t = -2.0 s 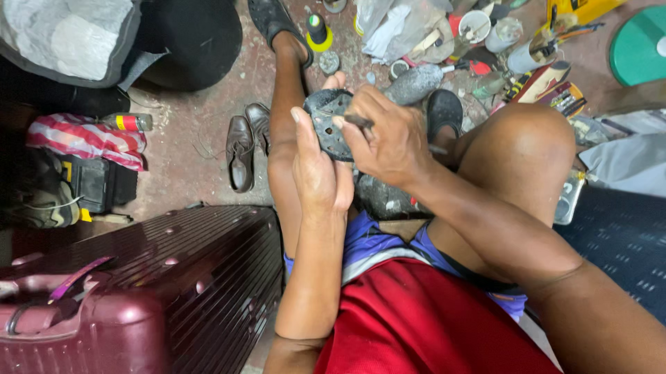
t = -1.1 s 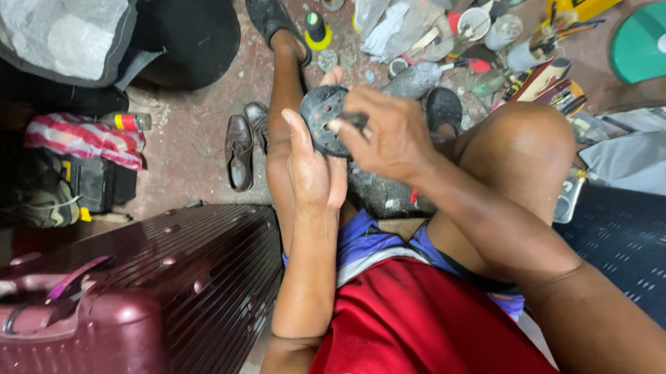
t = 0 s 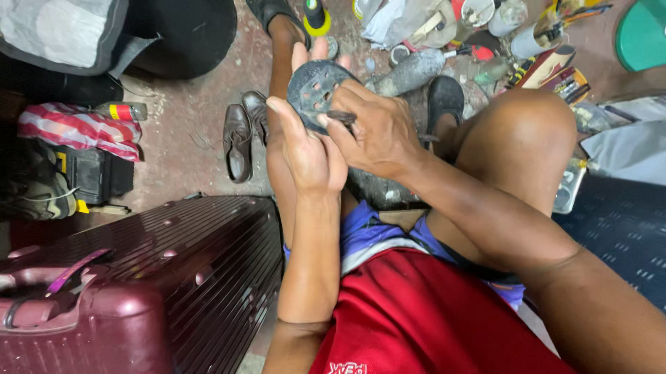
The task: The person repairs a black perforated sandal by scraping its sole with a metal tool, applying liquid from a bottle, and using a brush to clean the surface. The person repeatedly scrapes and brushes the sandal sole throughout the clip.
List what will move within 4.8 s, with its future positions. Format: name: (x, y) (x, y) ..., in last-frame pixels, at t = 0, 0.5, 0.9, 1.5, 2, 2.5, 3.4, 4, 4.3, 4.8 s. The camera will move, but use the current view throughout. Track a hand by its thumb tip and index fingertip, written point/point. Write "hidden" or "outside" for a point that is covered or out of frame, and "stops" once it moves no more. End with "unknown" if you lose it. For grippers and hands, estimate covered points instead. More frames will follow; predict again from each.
black perforated sandal sole: (318, 96) (321, 103) (322, 115) (331, 112) (331, 110) (335, 111) (340, 118) (336, 111) (339, 104) (359, 107)
black-handled metal scissors: (346, 119) (356, 103) (355, 102) (369, 98) (365, 99) (370, 95) (384, 95) (384, 110) (429, 58) (444, 50)
left hand: (271, 106)/(304, 51) (279, 107)/(312, 59) (282, 103)/(320, 74) (284, 100)/(332, 70) (287, 101)/(331, 68) (291, 99)/(336, 69) (291, 104)/(338, 73) (278, 90)/(332, 60) (286, 87)/(322, 64) (328, 70)/(349, 70)
right hand: (328, 125)/(341, 117) (332, 110)/(346, 102) (341, 105)/(353, 99) (347, 95)/(362, 99) (346, 98)/(364, 101) (348, 95)/(368, 96) (359, 90)/(378, 95) (357, 103)/(367, 105) (399, 69)/(409, 75) (407, 52)/(425, 56)

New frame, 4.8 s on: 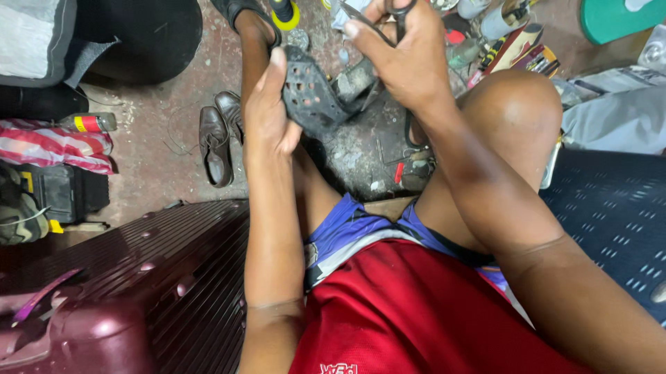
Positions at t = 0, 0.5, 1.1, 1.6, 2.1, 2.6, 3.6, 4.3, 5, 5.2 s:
black perforated sandal sole: (310, 96) (342, 80) (339, 90) stops
black-handled metal scissors: (387, 25) (456, 17) (480, 30) (547, 96) hidden hidden hidden hidden hidden hidden
small grey-white cloth wad: hidden hidden hidden hidden hidden hidden (419, 88) (425, 99) stops
left hand: (276, 61)/(300, 59) (316, 18)/(312, 13) (293, 52)/(298, 54) (296, 117)/(296, 118) (322, 131)/(323, 136) (349, 141)/(343, 143) (419, 91)/(417, 88) (421, 104)/(419, 101) (426, 96)/(423, 94) (425, 104)/(422, 93)
right hand: (350, 32)/(369, 34) outside outside (525, 91)/(533, 100) (432, 131)/(434, 130) (436, 113)/(438, 109) (423, 88)/(424, 83) (430, 91)/(423, 89) (430, 100)/(427, 105) (431, 100)/(430, 102)

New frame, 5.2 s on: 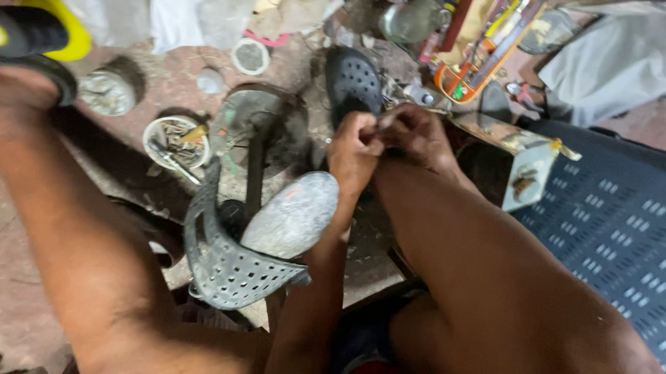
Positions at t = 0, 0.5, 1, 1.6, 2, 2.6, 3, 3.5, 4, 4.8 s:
small grey-white cloth wad: (381, 127) hidden hidden (440, 89) (409, 86) (410, 70) (407, 73) (468, 61) (477, 53) (494, 38)
clear glass bottle with green label: (409, 21) (409, 21) (416, 38) (378, 115) (378, 112) (382, 113) (381, 112) (421, 76) (424, 15) (414, 34)
left hand: (381, 137)/(371, 120) (373, 134)/(363, 120) (374, 131)/(360, 110) (386, 136)/(361, 91) (388, 134)/(359, 92) (391, 133)/(356, 101) (392, 136)/(355, 104) (412, 137)/(366, 91) (389, 229)/(378, 209) (164, 224)/(200, 211)
right hand: (388, 123)/(387, 122) (435, 59)/(451, 14) (431, 42)/(440, 24) (430, 84)/(438, 65) (403, 80)/(411, 76) (411, 66)/(405, 64) (408, 68)/(406, 67) (454, 64)/(476, 50) (442, 22)/outside (472, 30)/(481, 19)

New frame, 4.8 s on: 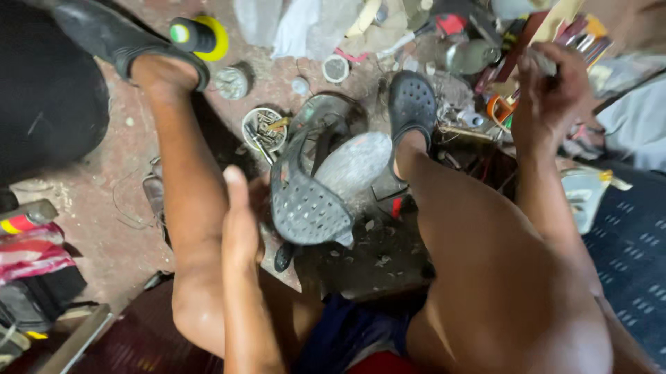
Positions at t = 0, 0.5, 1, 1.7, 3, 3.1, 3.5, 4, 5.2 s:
black perforated sandal sole: (302, 197) (339, 220) (285, 192) (222, 205) (305, 221) (324, 239) (311, 272) (285, 218) (259, 212)
small grey-white cloth wad: (542, 63) hidden hidden hidden hidden hidden (225, 252) (280, 255) (238, 260)
left hand: (245, 177)/(270, 177) (269, 191)/(300, 168) (266, 219)/(306, 195) (157, 213)/(175, 149) (255, 195)/(288, 227) (264, 194)/(295, 211) (236, 222)/(271, 242) (228, 203)/(267, 172) (197, 201)/(221, 149)

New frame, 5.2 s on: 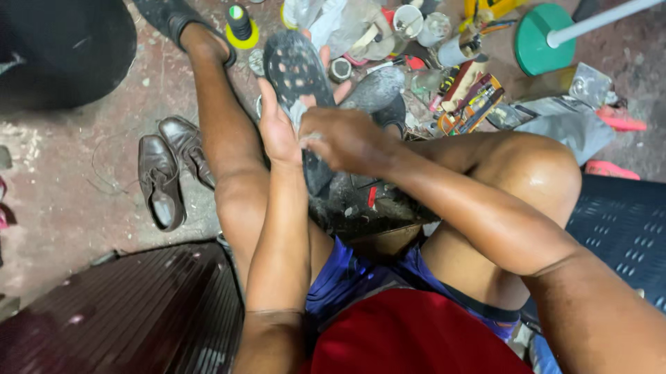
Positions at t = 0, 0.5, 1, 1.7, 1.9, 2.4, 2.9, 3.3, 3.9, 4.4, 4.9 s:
black perforated sandal sole: (302, 104) (277, 95) (307, 99) (310, 81) (309, 83) (280, 98) (277, 96) (287, 94) (325, 111) (310, 106) (322, 115)
small grey-white cloth wad: (300, 114) (333, 119) (320, 82) (302, 104) (297, 129) (296, 118) (296, 102) (298, 126) (334, 52) (312, 115) (325, 74)
left hand: (260, 79)/(293, 42) (224, 76)/(248, 32) (263, 84)/(293, 51) (273, 82)/(314, 57) (259, 79)/(292, 41) (223, 86)/(253, 38) (220, 89)/(244, 40) (232, 87)/(265, 38) (285, 82)/(326, 52) (271, 86)/(312, 49) (299, 85)/(319, 50)
right hand: (307, 128)/(308, 120) (323, 122)/(325, 116) (320, 96)/(324, 89) (305, 111)/(302, 105) (300, 122)/(296, 116) (308, 116)/(305, 115) (311, 118)/(306, 111) (311, 127)/(309, 117) (342, 67)/(341, 58) (320, 110)/(318, 98) (349, 83)/(348, 71)

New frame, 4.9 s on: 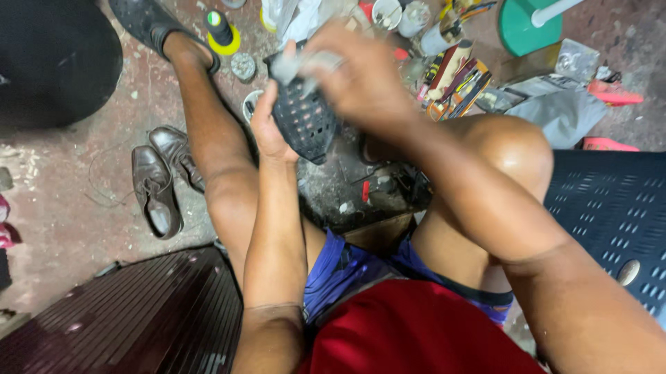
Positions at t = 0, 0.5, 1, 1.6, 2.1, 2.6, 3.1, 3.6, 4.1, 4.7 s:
black perforated sandal sole: (304, 109) (299, 107) (325, 99) (301, 108) (285, 104) (280, 98) (275, 99) (284, 106) (290, 111) (289, 105)
black-handled metal scissors: hidden hidden hidden hidden (460, 144) (515, 13) (305, 85) (302, 87) (307, 96) (311, 95)
small grey-white cloth wad: (297, 66) (455, 161) hidden hidden hidden hidden hidden hidden hidden hidden
left hand: (276, 81)/(294, 43) (299, 91)/(291, 67) (321, 90)/(311, 68) (294, 105)/(280, 86) (287, 110)/(279, 94) (281, 103)/(273, 97) (272, 113)/(261, 127) (282, 89)/(272, 86) (287, 84)/(274, 88) (286, 79)/(272, 87)
right hand: (321, 74)/(320, 61) (455, 163)/(458, 156) (407, 187)/(414, 179) (407, 174)/(414, 169) (460, 143)/(467, 130) outside/(547, 2) (311, 103)/(318, 94) (313, 105)/(317, 90) (309, 108)/(317, 94) (307, 111)/(311, 96)

